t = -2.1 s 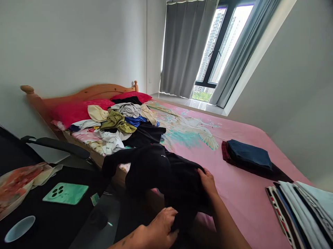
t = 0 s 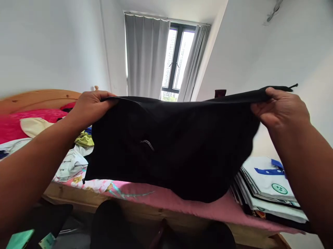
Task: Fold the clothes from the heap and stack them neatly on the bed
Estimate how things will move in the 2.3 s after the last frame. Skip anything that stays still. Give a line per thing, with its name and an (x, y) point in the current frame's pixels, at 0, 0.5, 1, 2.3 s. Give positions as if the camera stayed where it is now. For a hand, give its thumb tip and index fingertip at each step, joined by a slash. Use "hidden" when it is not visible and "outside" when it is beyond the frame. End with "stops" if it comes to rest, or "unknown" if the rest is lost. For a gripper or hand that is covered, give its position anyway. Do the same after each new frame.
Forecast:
black jacket with white lettering: (174, 145) (190, 165) (201, 180) (173, 179)
left hand: (118, 100)/(117, 99) (154, 239)/(170, 228) (170, 179)/(171, 171) (133, 193)/(137, 187)

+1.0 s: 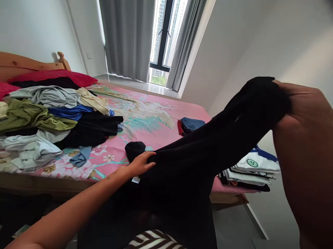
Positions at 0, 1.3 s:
black jacket with white lettering: (187, 163) (159, 163)
left hand: (156, 164)/(157, 155) (116, 180)/(120, 174)

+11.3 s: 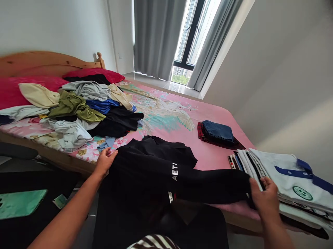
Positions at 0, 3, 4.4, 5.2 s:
black jacket with white lettering: (159, 172) (176, 127) (170, 174) (172, 193)
right hand: (251, 177)/(262, 176) (246, 158)/(239, 154) (211, 182)/(210, 174) unknown

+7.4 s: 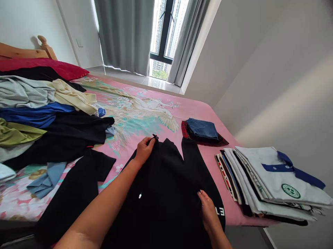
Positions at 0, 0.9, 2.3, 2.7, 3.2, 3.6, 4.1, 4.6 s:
black jacket with white lettering: (161, 197) (158, 175) (153, 163) (155, 162) stops
left hand: (154, 141)/(153, 143) (149, 138)/(150, 140) (152, 143)/(152, 147) (154, 144)/(154, 148) (155, 146)/(154, 151) (155, 147)/(155, 148) (155, 146)/(155, 144) (154, 146)/(157, 145)
right hand: (198, 191)/(195, 190) (185, 158)/(186, 153) (157, 144)/(159, 149) (158, 146)/(160, 149) (158, 146)/(160, 149) (157, 146)/(158, 150) (157, 147)/(158, 150) (158, 144)/(159, 148)

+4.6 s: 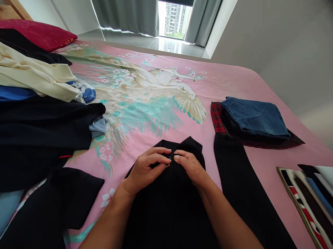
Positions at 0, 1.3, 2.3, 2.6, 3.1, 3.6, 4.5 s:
black jacket with white lettering: (169, 206) (168, 207) (167, 210) (170, 213) (172, 215) (167, 215) outside
left hand: (166, 163)/(171, 162) (167, 167)/(170, 163) (164, 167)/(167, 165) (167, 168)/(168, 169) (170, 169)/(173, 168) (165, 163)/(166, 161) (168, 168)/(167, 174)
right hand: (174, 157)/(175, 163) (173, 163)/(174, 166) (170, 160)/(170, 165) (169, 157)/(171, 167) (174, 153)/(177, 163) (172, 157)/(177, 166) outside

